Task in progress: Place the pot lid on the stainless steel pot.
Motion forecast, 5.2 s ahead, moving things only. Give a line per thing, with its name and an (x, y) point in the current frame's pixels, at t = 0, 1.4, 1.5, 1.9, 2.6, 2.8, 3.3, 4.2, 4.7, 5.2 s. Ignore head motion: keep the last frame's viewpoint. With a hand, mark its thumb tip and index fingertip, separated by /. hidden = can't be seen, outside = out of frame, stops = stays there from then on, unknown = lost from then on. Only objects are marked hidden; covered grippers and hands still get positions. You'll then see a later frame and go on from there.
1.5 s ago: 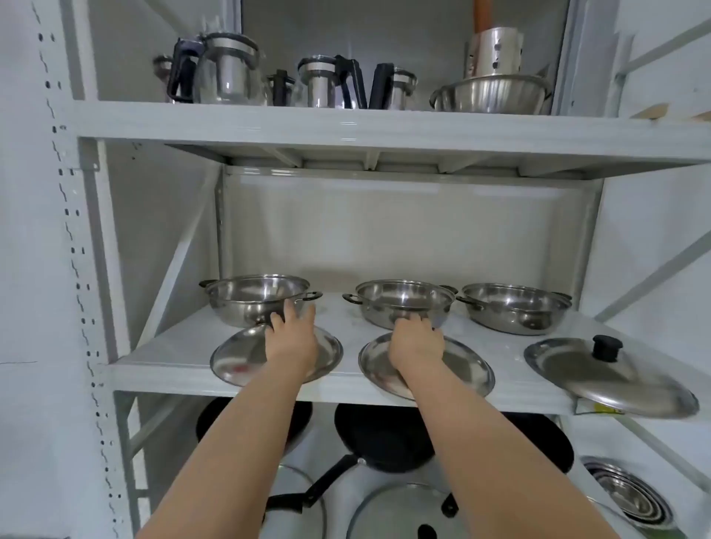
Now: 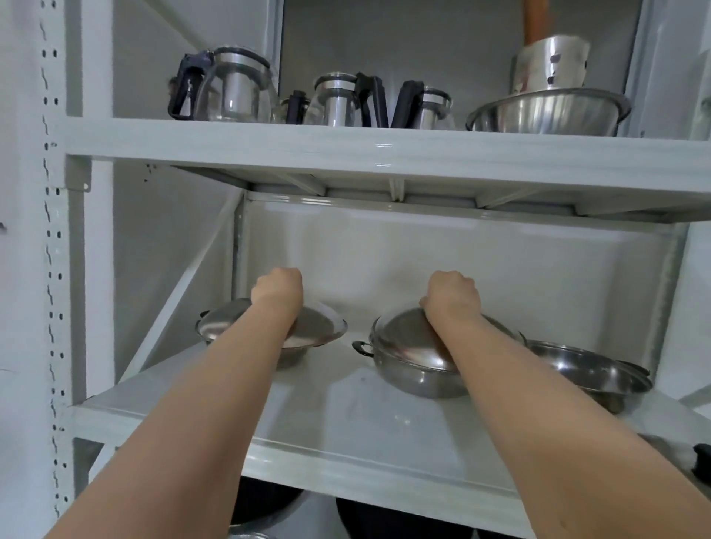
steel lid with black knob: (272, 322) (258, 325) (258, 325) (263, 321) stops
steel lid with black knob: (442, 339) (426, 346) (427, 346) (421, 344) (427, 344) stops
steel lid with black knob: (689, 467) (689, 467) (689, 467) (689, 467) (689, 467) (689, 467) (693, 516) (570, 364) (563, 368) (571, 367)
left hand: (280, 291)/(285, 287) (268, 300)/(273, 302) (267, 301)/(272, 303) (290, 288)/(300, 282) (527, 363)/(526, 357) (527, 372)/(528, 360) (536, 374)/(535, 364) (520, 359)/(513, 350) (522, 361)/(512, 348) (528, 361)/(514, 349)
right hand: (436, 296)/(441, 289) (423, 317)/(428, 321) (424, 317)/(429, 320) (420, 314)/(428, 320) (582, 369)/(592, 369) (677, 413)/(678, 411) (709, 432)/(702, 429) (566, 325)/(560, 319) (567, 331)/(559, 326) (565, 329)/(563, 322)

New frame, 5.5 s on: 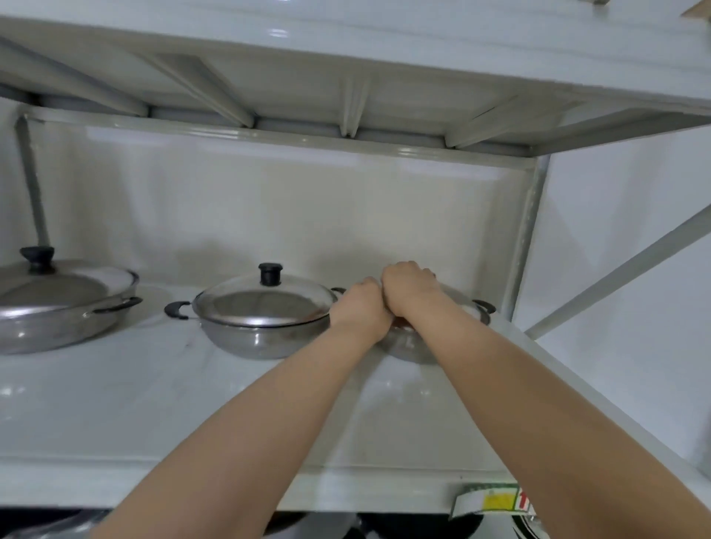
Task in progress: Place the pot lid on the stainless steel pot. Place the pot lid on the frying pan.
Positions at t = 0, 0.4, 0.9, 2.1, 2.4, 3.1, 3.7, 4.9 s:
glass lid with black stand handle: hidden outside outside outside outside outside outside (10, 494)
left hand: (379, 305)/(372, 294) (309, 327)/(312, 310) outside outside outside outside outside outside
right hand: (395, 285)/(391, 277) (335, 313)/(331, 310) (29, 527)/(43, 516) outside outside outside outside (70, 444)/(74, 441)

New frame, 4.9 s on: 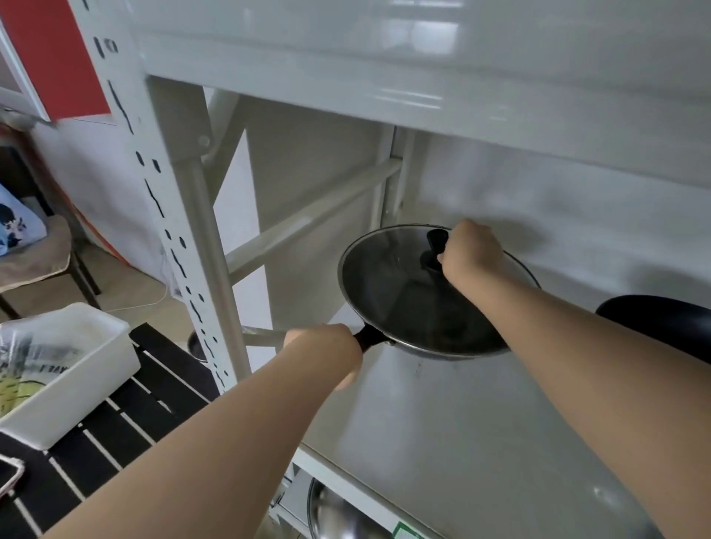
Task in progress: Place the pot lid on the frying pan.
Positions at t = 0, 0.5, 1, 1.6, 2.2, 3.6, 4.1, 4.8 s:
glass lid with brown knob: outside outside outside outside outside outside outside (689, 392)
left hand: (339, 371)/(347, 341) (336, 364)/(340, 352) (346, 370)/(340, 353) (364, 356)/(336, 321) outside/(668, 497) (578, 421)/(575, 403) (569, 418)/(560, 406) (567, 423)/(561, 405)
right hand: (447, 252)/(451, 251) (457, 251)/(456, 244) (454, 254)/(454, 250) (438, 285)/(449, 266) outside outside outside outside

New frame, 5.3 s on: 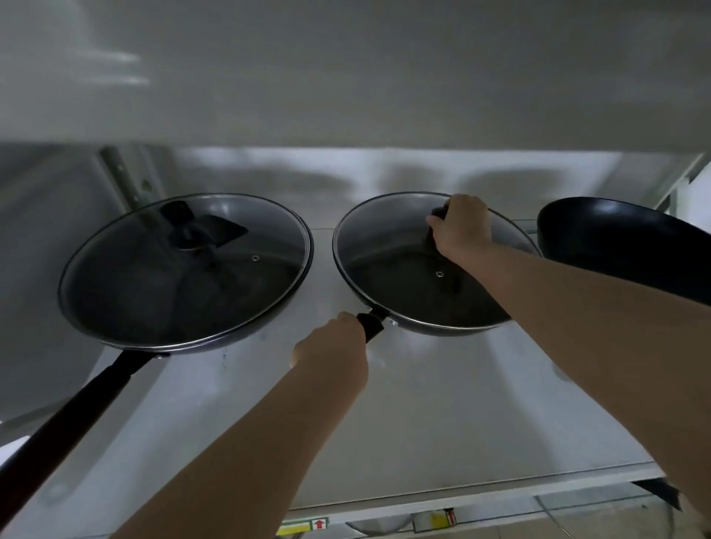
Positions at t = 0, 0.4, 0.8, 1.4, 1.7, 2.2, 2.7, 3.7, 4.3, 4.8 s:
glass lid with brown knob: outside outside outside outside outside outside outside outside outside (704, 259)
left hand: (343, 353)/(341, 329) (342, 346)/(342, 326) (348, 343)/(344, 334) (545, 359)/(537, 322) (707, 383)/(656, 344) (670, 359)/(665, 347) (633, 358)/(646, 343) (634, 360)/(628, 335) (624, 363)/(622, 338) (621, 363)/(618, 337)
right hand: (430, 213)/(447, 213) (435, 225)/(448, 205) (440, 253)/(458, 211) outside outside outside outside (710, 253)/outside (641, 225)/(652, 214) (645, 221)/(655, 204)

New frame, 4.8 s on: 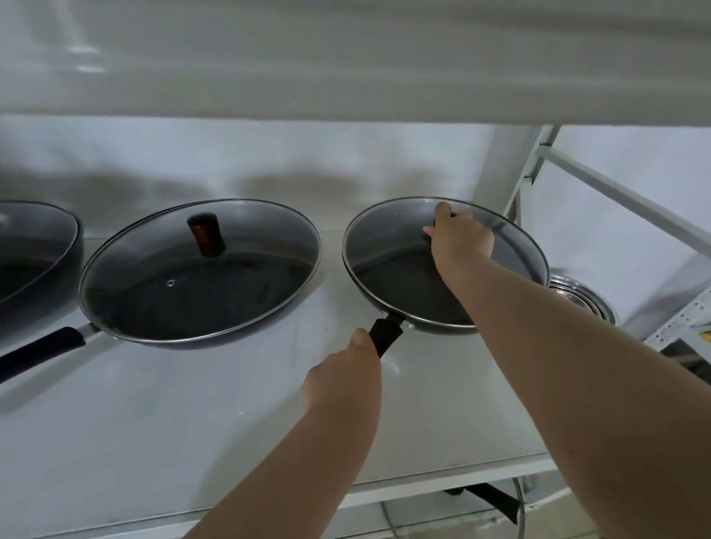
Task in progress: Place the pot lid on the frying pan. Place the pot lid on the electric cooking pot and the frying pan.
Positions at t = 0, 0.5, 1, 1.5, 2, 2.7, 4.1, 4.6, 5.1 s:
glass lid with brown knob: (446, 261) (445, 259) (431, 258) stops
small steel lid with black knob: hidden outside outside outside outside outside (71, 424) (99, 399) (103, 379)
glass lid with amber crown knob: hidden hidden hidden (193, 529) (193, 529) (193, 529) (164, 437) (211, 389) (238, 369)
left hand: (347, 376)/(356, 347) (357, 379)/(358, 349) (290, 436)/(281, 446) outside outside outside/(70, 527) (40, 431)/(44, 415) (80, 404)/(81, 396) (87, 387)/(92, 377)
right hand: (431, 223)/(447, 205) (443, 246)/(472, 205) (268, 344)/(266, 346) outside outside (179, 505)/(192, 486) (146, 415)/(171, 413) (199, 371)/(215, 368) (223, 353)/(239, 343)

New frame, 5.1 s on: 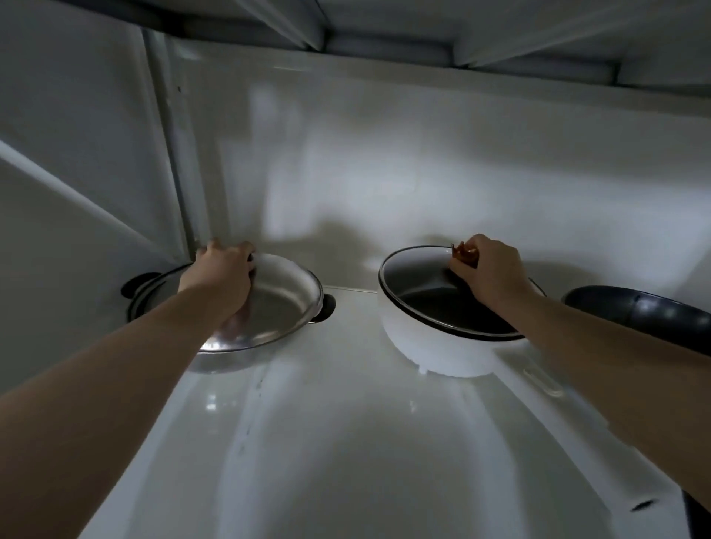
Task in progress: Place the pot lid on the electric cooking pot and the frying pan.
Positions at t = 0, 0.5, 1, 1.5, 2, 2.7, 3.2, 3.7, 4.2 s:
left hand: (246, 260)/(249, 255) (223, 273)/(238, 235) (426, 307)/(421, 289) outside outside outside outside/(680, 445) (686, 486)/(660, 448) (680, 487)/(658, 441)
right hand: (447, 256)/(465, 251) (440, 262)/(465, 246) (587, 297)/(596, 299) outside outside outside outside (696, 299)/outside (702, 310)/outside

